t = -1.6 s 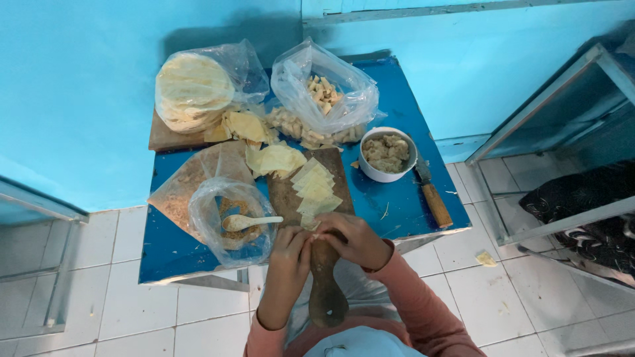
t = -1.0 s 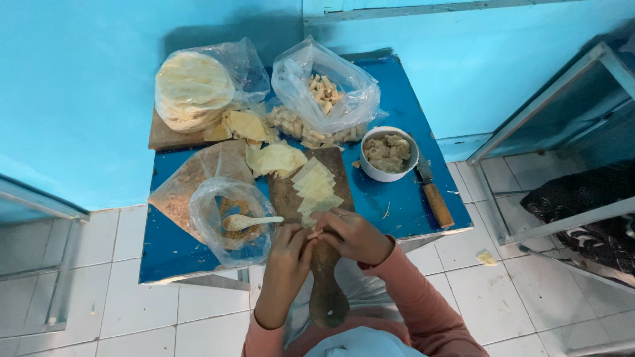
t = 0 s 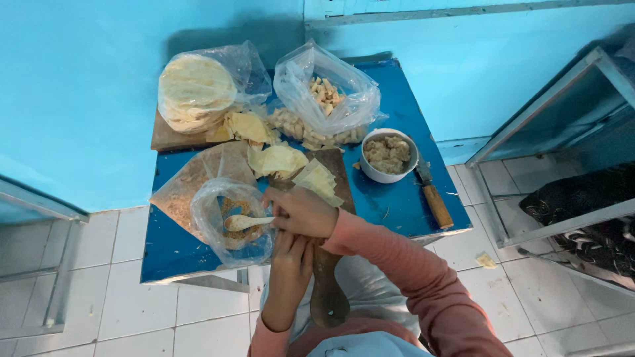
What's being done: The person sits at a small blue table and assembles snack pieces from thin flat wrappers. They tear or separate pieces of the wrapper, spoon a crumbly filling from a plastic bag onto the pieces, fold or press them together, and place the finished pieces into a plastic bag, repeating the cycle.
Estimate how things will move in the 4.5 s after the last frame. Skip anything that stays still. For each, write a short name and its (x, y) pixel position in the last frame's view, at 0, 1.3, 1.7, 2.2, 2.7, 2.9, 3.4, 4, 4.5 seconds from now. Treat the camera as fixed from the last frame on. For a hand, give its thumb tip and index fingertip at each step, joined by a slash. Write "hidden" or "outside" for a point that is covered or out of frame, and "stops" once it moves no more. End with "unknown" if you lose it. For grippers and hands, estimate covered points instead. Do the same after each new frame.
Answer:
white plastic spoon: (251, 221) (322, 206) (315, 196) (249, 224) stops
small pale yellow wrapper piece: hidden (314, 229) (313, 227) (310, 229) (310, 227) (310, 226) (307, 219) (303, 216) (301, 213)
left hand: (309, 243)/(309, 233) (310, 244)/(310, 236) (310, 244)/(311, 236) (310, 244)/(310, 236) (308, 244)/(309, 235) (308, 243)/(309, 234) (306, 237)/(306, 230) (304, 234)/(302, 227) (295, 225)/(289, 212)
right hand: (273, 220)/(267, 203) (338, 184)/(333, 171) (339, 173)/(336, 158) (297, 209)/(285, 183) (322, 239)/(313, 226) (322, 239)/(310, 227) (320, 228)/(305, 208) (315, 229)/(302, 214) (308, 216)/(298, 192)

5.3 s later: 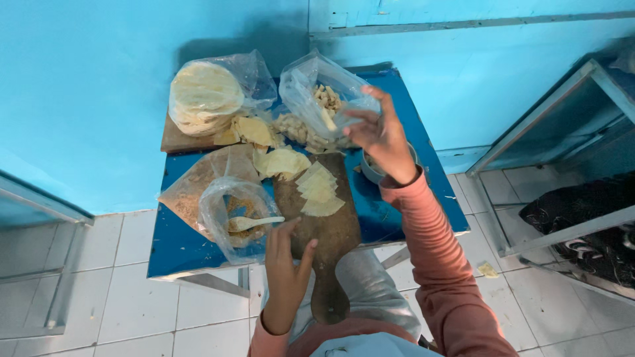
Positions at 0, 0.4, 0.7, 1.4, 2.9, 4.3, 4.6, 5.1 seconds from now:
white plastic spoon: (254, 222) (252, 222) (256, 213) (254, 217) (337, 221) (243, 222) stops
small pale yellow wrapper piece: (322, 207) (322, 207) (322, 207) (322, 207) (316, 227) (319, 225) (318, 225) (313, 221)
left hand: (314, 240)/(299, 223) (305, 255)/(297, 244) (314, 262)/(306, 249) (314, 261)/(307, 250) (304, 238)/(294, 229) (309, 246)/(311, 231) (310, 243)/(312, 230) (311, 241)/(309, 228)
right hand: (347, 140)/(357, 95) (261, 235)/(251, 214) (270, 214)/(259, 196) (264, 207)/(260, 197) (355, 220)/(362, 212) (336, 235)/(336, 211) (335, 228)/(335, 209) (320, 241)/(323, 225)

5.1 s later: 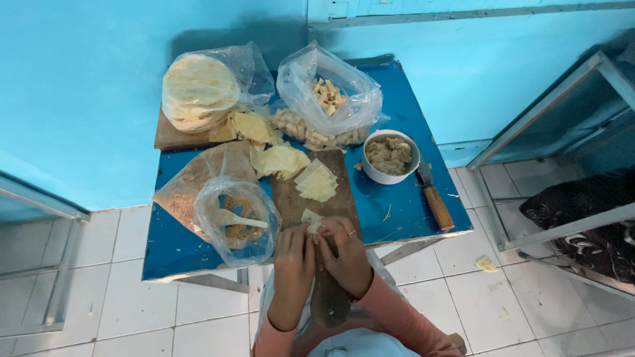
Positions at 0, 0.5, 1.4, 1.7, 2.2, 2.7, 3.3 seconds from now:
small pale yellow wrapper piece: (313, 221) (312, 221) (310, 220) (308, 216) (305, 211) (300, 208) (308, 213)
left hand: (310, 239)/(309, 226) (313, 246)/(312, 235) (309, 237)/(309, 229) (308, 234)/(308, 228) (301, 223)/(302, 218) (296, 216)/(296, 213) (306, 221)/(290, 203)
right hand: (320, 239)/(322, 223) (327, 243)/(313, 228) (319, 234)/(313, 212) (318, 228)/(308, 208) (312, 226)/(304, 207) (312, 217)/(300, 201) (316, 219)/(308, 186)

